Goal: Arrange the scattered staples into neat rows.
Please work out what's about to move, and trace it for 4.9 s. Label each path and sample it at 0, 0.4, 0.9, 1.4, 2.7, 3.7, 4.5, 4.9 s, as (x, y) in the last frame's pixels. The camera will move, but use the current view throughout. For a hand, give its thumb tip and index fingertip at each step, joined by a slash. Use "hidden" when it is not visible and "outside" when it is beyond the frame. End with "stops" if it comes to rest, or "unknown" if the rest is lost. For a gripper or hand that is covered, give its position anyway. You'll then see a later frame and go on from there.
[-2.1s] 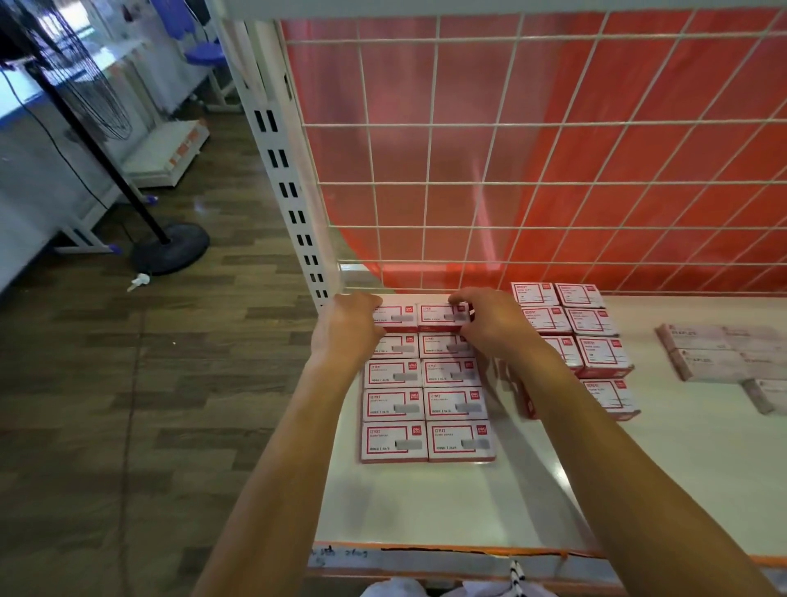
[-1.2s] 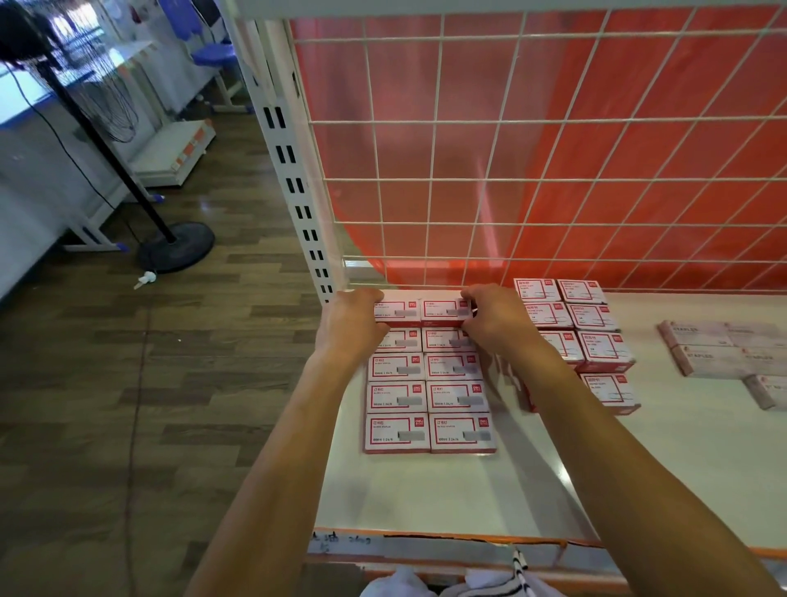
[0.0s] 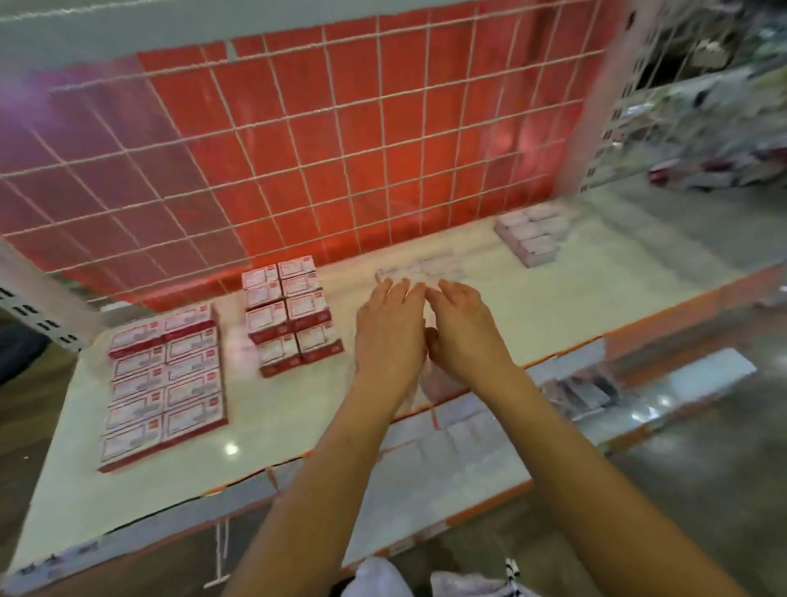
flat red and white staple box: hidden hidden (721, 165) (721, 165) (715, 164) (602, 237) (439, 336) (374, 324)
flat red and white staple box: hidden hidden hidden hidden (779, 176) (653, 222) (485, 310) (419, 292)
left hand: (414, 313)/(418, 277) (613, 314)/(609, 271) (723, 256)/(716, 224) (737, 209)/(717, 180) (720, 174)/(698, 157) (600, 260)/(580, 232) (436, 362)/(407, 331) (372, 351)/(345, 319)
right hand: (431, 330)/(430, 291) (631, 323)/(637, 280) (727, 285)/(734, 256) (751, 225)/(756, 213) (779, 182)/(783, 169) (661, 237)/(658, 209) (503, 320)/(486, 287) (437, 298)/(417, 264)

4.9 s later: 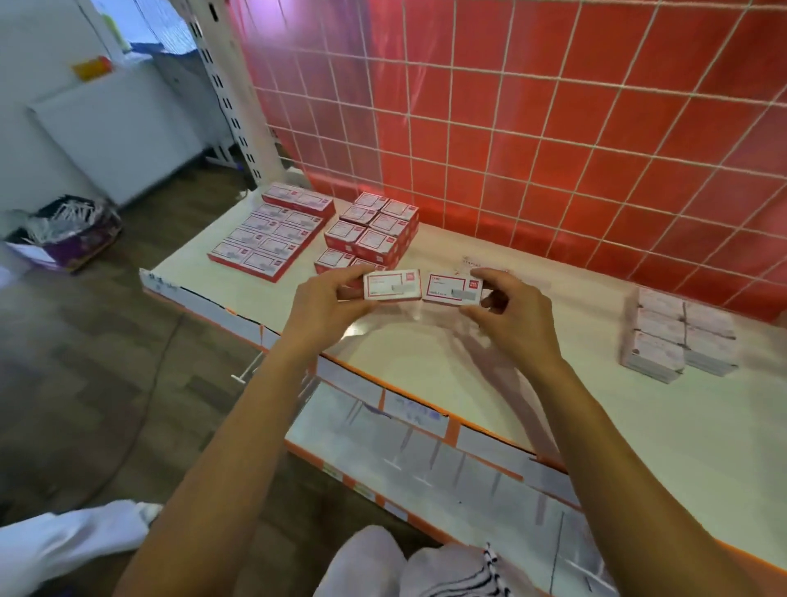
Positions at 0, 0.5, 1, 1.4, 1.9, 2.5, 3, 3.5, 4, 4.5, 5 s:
flat red and white staple box: (392, 286) (312, 218) (258, 196) (253, 199) (256, 200) (255, 199) (257, 199) (263, 203) (262, 201) (253, 199) (244, 197)
flat red and white staple box: (453, 289) (369, 228) (303, 199) (294, 215) stops
left hand: (373, 304)/(375, 266) (298, 233)/(306, 199) (248, 210)/(258, 182) (249, 210)/(259, 192) (256, 213)/(262, 179) (259, 212)/(267, 185) (258, 216)/(280, 177) (263, 215)/(288, 184) (263, 214)/(288, 185) (271, 210)/(292, 174) (343, 217)/(361, 181)
right hand: (463, 307)/(472, 265) (374, 241)/(387, 207) (301, 207)/(317, 181) (290, 217)/(307, 201) (297, 218)/(314, 207) (294, 218)/(313, 208) (284, 222)/(309, 179) (285, 219)/(307, 188) (284, 218)/(302, 191) (289, 215)/(303, 177) (346, 223)/(365, 184)

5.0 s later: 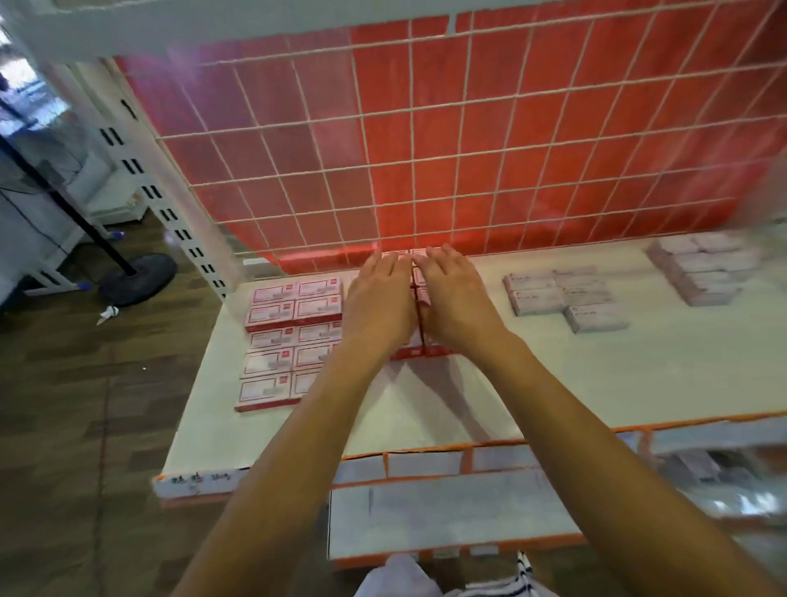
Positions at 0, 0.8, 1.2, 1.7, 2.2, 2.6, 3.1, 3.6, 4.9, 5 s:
left hand: (406, 287)/(404, 242) (745, 334)/(741, 285) outside outside outside outside outside outside outside outside
right hand: (415, 292)/(415, 243) (752, 345)/(752, 292) outside outside outside outside outside outside outside outside

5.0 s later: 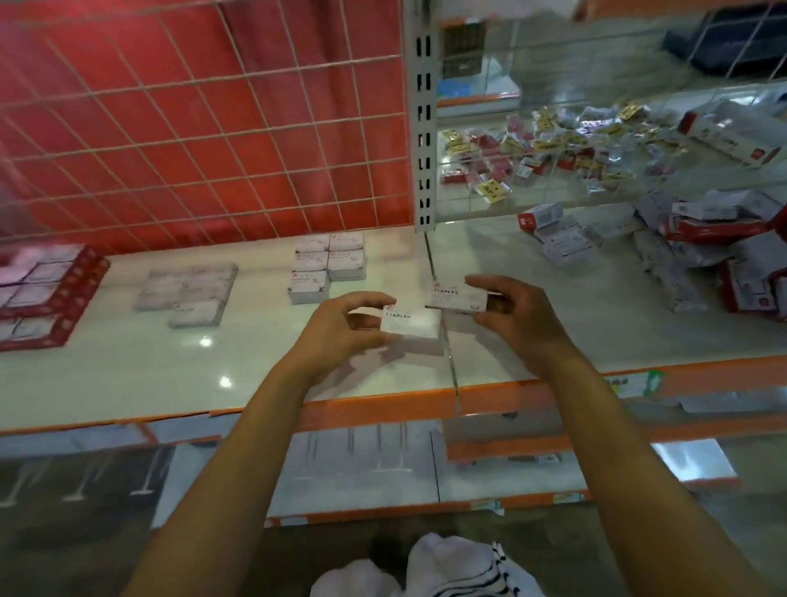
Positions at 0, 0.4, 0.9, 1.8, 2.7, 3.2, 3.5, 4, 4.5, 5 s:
flat white staple box: (409, 322) (233, 367) (2, 450) outside (115, 330) (135, 317) (137, 317) hidden hidden hidden
flat white staple box: (459, 299) (298, 333) (78, 404) (13, 340) (151, 306) (176, 304) (171, 306) (131, 315) (119, 313) (126, 324)
left hand: (388, 340)/(395, 305) (215, 389)/(217, 353) outside outside (98, 343)/(108, 308) (123, 325)/(123, 287) (128, 327)/(123, 286) (102, 304)/(122, 293) (98, 323)/(106, 300) (97, 337)/(113, 301)
right hand: (474, 315)/(467, 279) (323, 353)/(310, 312) (111, 418)/(90, 376) (43, 357)/(26, 319) (164, 331)/(166, 288) (179, 328)/(196, 286) (184, 331)/(188, 290) (151, 335)/(140, 296) (144, 324)/(125, 300) (150, 342)/(150, 299)

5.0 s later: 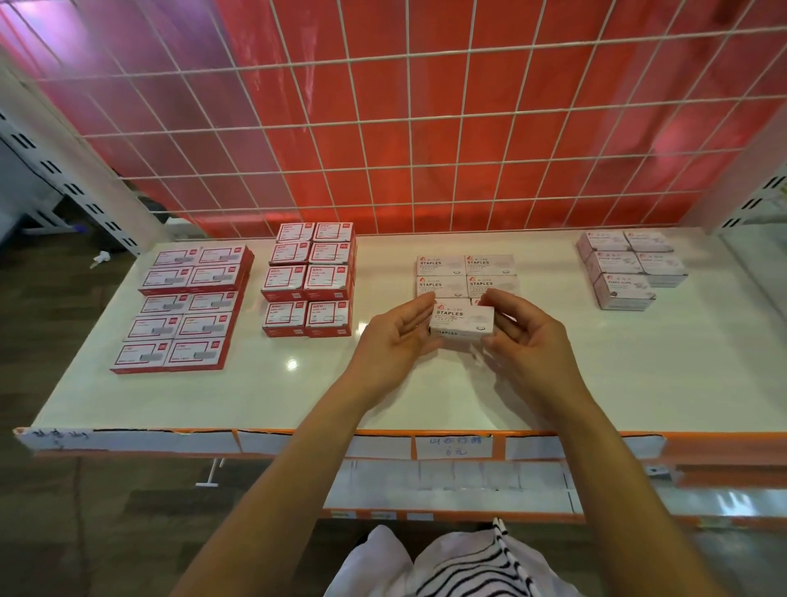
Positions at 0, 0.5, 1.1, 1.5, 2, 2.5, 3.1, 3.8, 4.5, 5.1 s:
flat white staple box: (462, 320) (448, 343) (445, 340) stops
left hand: (433, 333)/(433, 291) (426, 358)/(427, 322) (425, 347)/(417, 309) (427, 344)/(420, 309) (473, 342)/(458, 313) (575, 360)/(568, 318) (755, 353)/(773, 306) outside outside outside
right hand: (485, 342)/(481, 294) (474, 358)/(466, 323) (471, 351)/(468, 330) (468, 348)/(466, 331) (509, 348)/(510, 325) (596, 369)/(605, 333) (761, 378)/(781, 340) outside outside outside

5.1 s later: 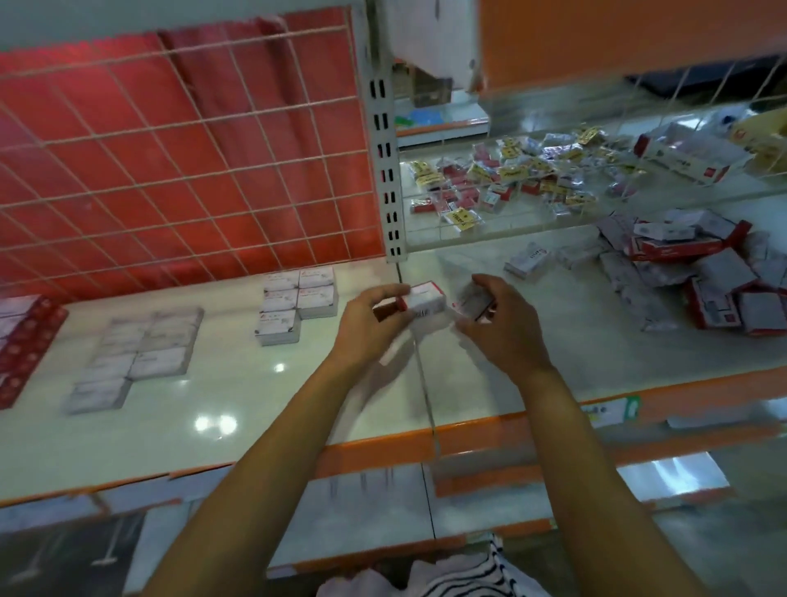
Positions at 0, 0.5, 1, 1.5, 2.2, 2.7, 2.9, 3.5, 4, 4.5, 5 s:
small red and white staple box: (422, 300) (325, 345) (296, 364) (270, 371) (257, 369) (251, 367) (252, 364) (221, 372) (155, 403) (161, 393) (124, 397)
small white staple box: (472, 300) (358, 321) (327, 349) (325, 341) (317, 322) (307, 322) stops
left hand: (411, 312)/(408, 288) (312, 360)/(309, 332) (282, 376)/(279, 346) (251, 382)/(250, 355) (237, 383)/(235, 356) (229, 378)/(226, 352) (221, 372)/(221, 351) (175, 373)/(196, 369) (103, 390)/(122, 392) (109, 381)/(144, 379) (87, 428)/(97, 380)
right hand: (457, 323)/(473, 279) (340, 337)/(366, 292) (306, 355)/(334, 332) (311, 356)/(327, 328) (314, 334)/(324, 318) (303, 339)/(295, 313) (271, 373)/(254, 334) (227, 361)/(222, 360) (148, 417)/(150, 367) (152, 411)/(138, 381) (111, 414)/(102, 392)

